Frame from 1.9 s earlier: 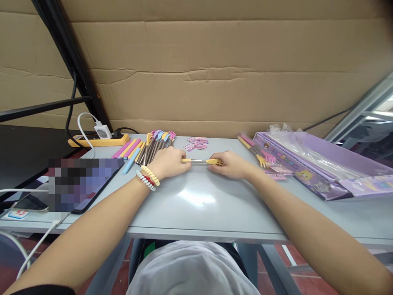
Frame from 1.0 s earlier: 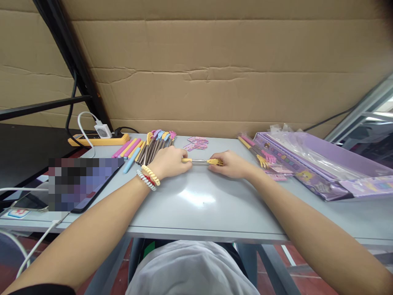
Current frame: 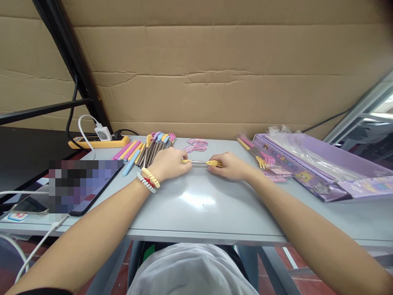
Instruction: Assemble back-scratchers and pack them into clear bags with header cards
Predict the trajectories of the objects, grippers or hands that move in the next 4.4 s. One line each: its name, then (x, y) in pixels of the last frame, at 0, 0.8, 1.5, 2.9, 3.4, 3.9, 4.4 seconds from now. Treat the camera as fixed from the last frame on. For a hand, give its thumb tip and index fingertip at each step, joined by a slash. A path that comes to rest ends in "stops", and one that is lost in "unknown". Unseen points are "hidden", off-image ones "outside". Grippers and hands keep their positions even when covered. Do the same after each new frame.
yellow back-scratcher: (193, 162) (194, 159) (208, 161) (296, 145) (316, 142) (316, 148) (315, 149)
left hand: (188, 162)/(185, 162) (188, 159)/(185, 163) (204, 164)/(198, 172) (196, 172)/(192, 173) stops
right hand: (210, 169)/(211, 170) (212, 163)/(210, 162) (204, 164)/(199, 162) (287, 149)/(288, 148) (292, 146)/(303, 150) (296, 157)/(304, 154) (300, 154)/(304, 154)

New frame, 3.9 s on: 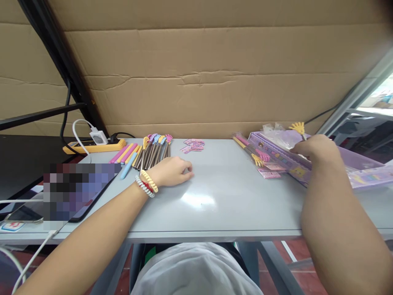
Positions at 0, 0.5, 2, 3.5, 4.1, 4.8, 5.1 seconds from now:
yellow back-scratcher: (308, 143) (307, 144) (309, 147) (300, 149) (312, 145) (233, 157) (227, 166)
long clear plastic bag: hidden hidden hidden hidden (286, 136) (190, 138) (178, 141)
left hand: (193, 174)/(189, 175) (193, 174)/(189, 176) (192, 176)/(187, 177) (192, 176)/(188, 177) (193, 176)/(189, 177) (198, 173)/(195, 167) (190, 148)/(194, 156)
right hand: (290, 153)/(297, 150) (293, 150)/(297, 150) (280, 144)/(293, 149) (280, 151)/(287, 151) (300, 153)/(303, 152) (217, 152)/(215, 152) (209, 162)/(207, 163)

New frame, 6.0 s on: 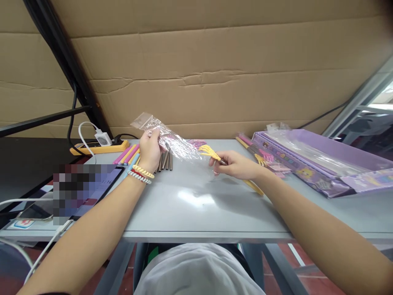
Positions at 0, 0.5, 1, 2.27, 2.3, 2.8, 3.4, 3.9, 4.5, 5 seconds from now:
yellow back-scratcher: (235, 170) (237, 167) (241, 160) (249, 157) (249, 157) (254, 147) (223, 171) stops
long clear plastic bag: (175, 144) (176, 143) (179, 140) (182, 135) (182, 135) (196, 131) (171, 144) (162, 119) (167, 121) (165, 109)
left hand: (161, 129)/(160, 135) (143, 126)/(143, 128) (149, 126)/(139, 121) (145, 118)/(145, 130) (145, 119)/(145, 131) (167, 127)/(170, 140) (206, 157)/(201, 167) (198, 152)/(196, 157) (201, 160)/(193, 148) (195, 157)/(188, 143)
right hand: (216, 172)/(211, 169) (221, 167)/(214, 166) (229, 159)/(222, 156) (235, 154)/(229, 153) (235, 154)/(229, 153) (240, 143)/(238, 141) (208, 169)/(202, 168) (207, 165)/(201, 160) (207, 168)/(197, 163) (205, 168)/(202, 167)

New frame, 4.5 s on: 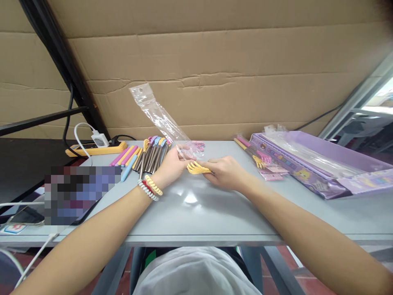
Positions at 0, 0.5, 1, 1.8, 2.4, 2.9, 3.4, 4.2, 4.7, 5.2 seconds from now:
long clear plastic bag: (165, 123) (163, 110) (144, 98) (116, 116) (144, 119) (139, 119) (144, 118) (153, 118) (161, 122) (156, 123)
left hand: (199, 161)/(191, 149) (193, 159)/(186, 145) (192, 155)/(185, 141) (195, 153)/(198, 150) (199, 155)/(204, 158) (200, 158)/(205, 164) (197, 155)/(199, 158) (196, 153)/(195, 159) (195, 152)/(194, 160) (194, 149)/(194, 160)
right hand: (205, 170)/(195, 165) (203, 170)/(200, 168) (206, 165)/(206, 168) (206, 163)/(204, 146) (207, 163)/(203, 150) (207, 166)/(201, 158) (207, 166)/(213, 172) (206, 166)/(204, 162) stops

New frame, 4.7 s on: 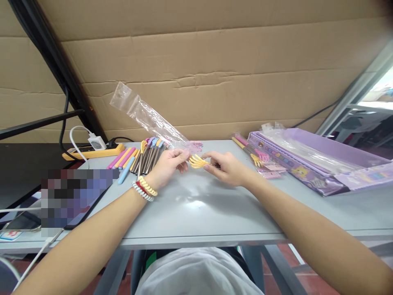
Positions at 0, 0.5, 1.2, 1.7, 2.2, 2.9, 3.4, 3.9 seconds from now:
yellow back-scratcher: (220, 168) (220, 167) (220, 169) (221, 165) (219, 165) (213, 159) stops
long clear plastic bag: (157, 123) (152, 124) (155, 125) (154, 130) (144, 114) (140, 122) (134, 121) (131, 122)
left hand: (192, 153)/(191, 161) (191, 150)/(192, 160) (196, 156)/(191, 171) (196, 155)/(195, 167) (194, 153)/(191, 161) (185, 145)/(185, 157) (191, 150)/(187, 162) (183, 144)/(188, 159)
right hand: (204, 167)/(201, 162) (204, 166)/(201, 161) (205, 167)/(202, 161) (206, 163)/(202, 155) (203, 164)/(200, 155) (205, 162)/(215, 168) stops

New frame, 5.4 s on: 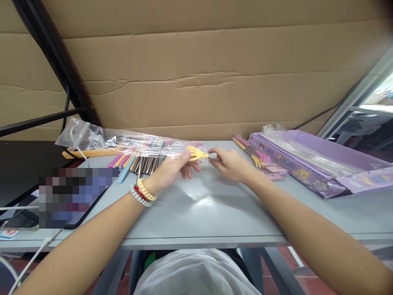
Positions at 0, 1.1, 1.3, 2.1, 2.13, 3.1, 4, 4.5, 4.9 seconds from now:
yellow back-scratcher: (220, 158) (221, 158) (221, 160) (218, 162) (218, 162) (219, 158) (213, 165) (214, 166) (218, 161)
long clear plastic bag: (135, 143) (126, 151) (123, 157) (110, 161) (110, 162) (127, 179) (132, 193) (140, 162) (125, 154)
left hand: (192, 148)/(201, 163) (196, 157)/(201, 168) (199, 161)/(203, 170) (197, 164)/(193, 178) (197, 164)/(193, 179) (201, 170)/(200, 156) (199, 163)/(193, 180) (195, 168)/(191, 180) (193, 159)/(190, 170)
right hand: (211, 161)/(207, 154) (213, 160)/(211, 158) (212, 162)/(211, 161) (209, 166)/(206, 162) (209, 166)/(206, 162) (210, 160)/(207, 154) (205, 167)/(199, 156) (205, 169)/(201, 161) (208, 164)/(207, 164)

